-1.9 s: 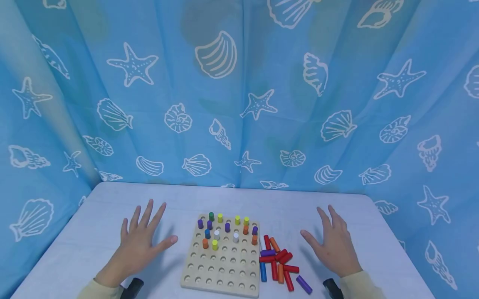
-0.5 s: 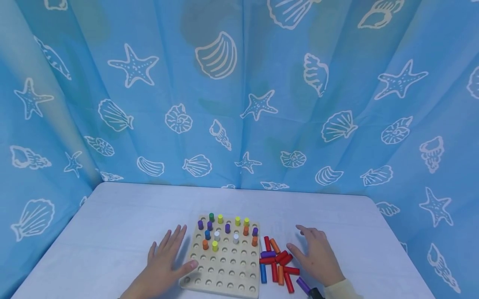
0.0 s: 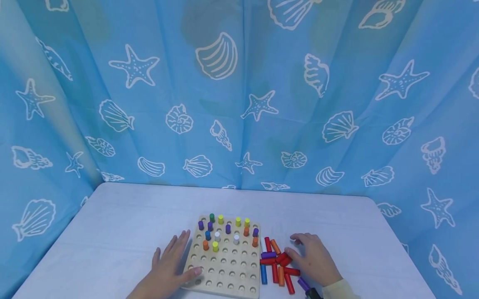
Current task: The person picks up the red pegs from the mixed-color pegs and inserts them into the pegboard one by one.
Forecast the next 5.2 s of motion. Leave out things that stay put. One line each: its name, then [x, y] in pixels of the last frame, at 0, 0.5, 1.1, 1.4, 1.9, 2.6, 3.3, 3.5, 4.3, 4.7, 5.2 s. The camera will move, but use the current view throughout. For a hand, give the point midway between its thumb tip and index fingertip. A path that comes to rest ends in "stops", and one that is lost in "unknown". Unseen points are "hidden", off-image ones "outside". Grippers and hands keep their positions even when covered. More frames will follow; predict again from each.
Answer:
red wooden peg: [281, 257] [281, 257] [282, 257] [282, 257] [282, 255] [282, 254] [280, 250] [277, 248] [257, 245] [246, 245] [235, 246]
left hand: [202, 243] [205, 248] [205, 255] unknown
right hand: [289, 241] [287, 249] [286, 249] [287, 250] [288, 250] [286, 246] [281, 241] [278, 240] [259, 236] [249, 237] [237, 239]

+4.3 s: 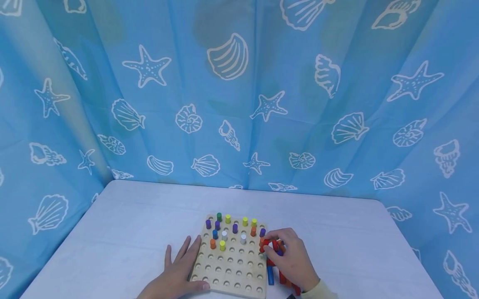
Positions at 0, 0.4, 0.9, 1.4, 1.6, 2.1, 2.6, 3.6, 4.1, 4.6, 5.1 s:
red wooden peg: [264, 245] [254, 245] [242, 246] [233, 247] [229, 247] [215, 248] [210, 249] [203, 251] stops
right hand: [266, 237] [257, 237] [245, 239] [235, 239] [231, 239] [218, 242] [212, 242] [208, 245] stops

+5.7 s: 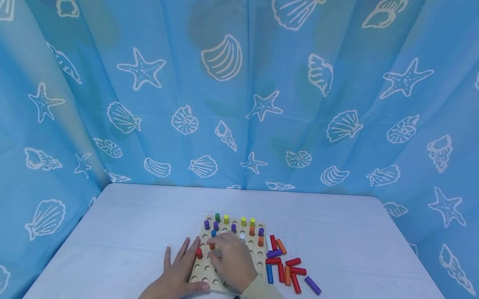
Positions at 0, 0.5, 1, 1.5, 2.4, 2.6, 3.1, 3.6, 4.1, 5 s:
right hand: [212, 243] [225, 236] [241, 226] [257, 216] [272, 216] [273, 219] [273, 225] [273, 230] stops

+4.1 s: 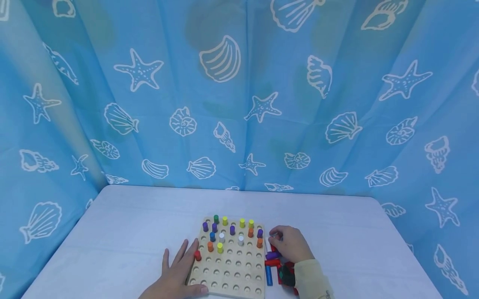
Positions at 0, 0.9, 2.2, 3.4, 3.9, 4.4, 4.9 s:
red wooden peg: [272, 244] [273, 243] [273, 233] [262, 231] [254, 233] [246, 236] [238, 238]
right hand: [272, 233] [273, 232] [273, 225] [263, 224] [256, 226] [250, 229] [241, 233]

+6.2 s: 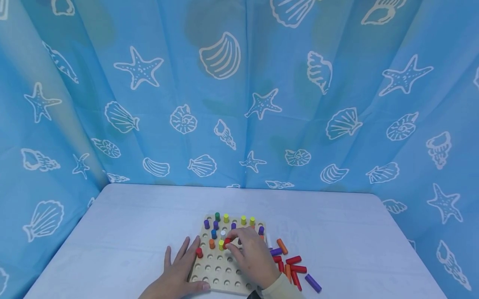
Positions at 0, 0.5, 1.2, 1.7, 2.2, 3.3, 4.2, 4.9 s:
red wooden peg: [226, 243] [218, 247] [214, 252] [213, 253] stops
right hand: [229, 237] [223, 242] [217, 248] [216, 248] [214, 249] [214, 249] [225, 236] [238, 228]

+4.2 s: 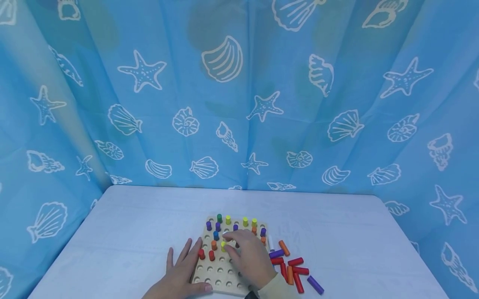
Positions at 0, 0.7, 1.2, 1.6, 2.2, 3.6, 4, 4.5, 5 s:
right hand: [227, 237] [240, 229] [251, 226] [263, 226] [278, 228] [298, 247] [298, 253] [298, 256] [298, 258]

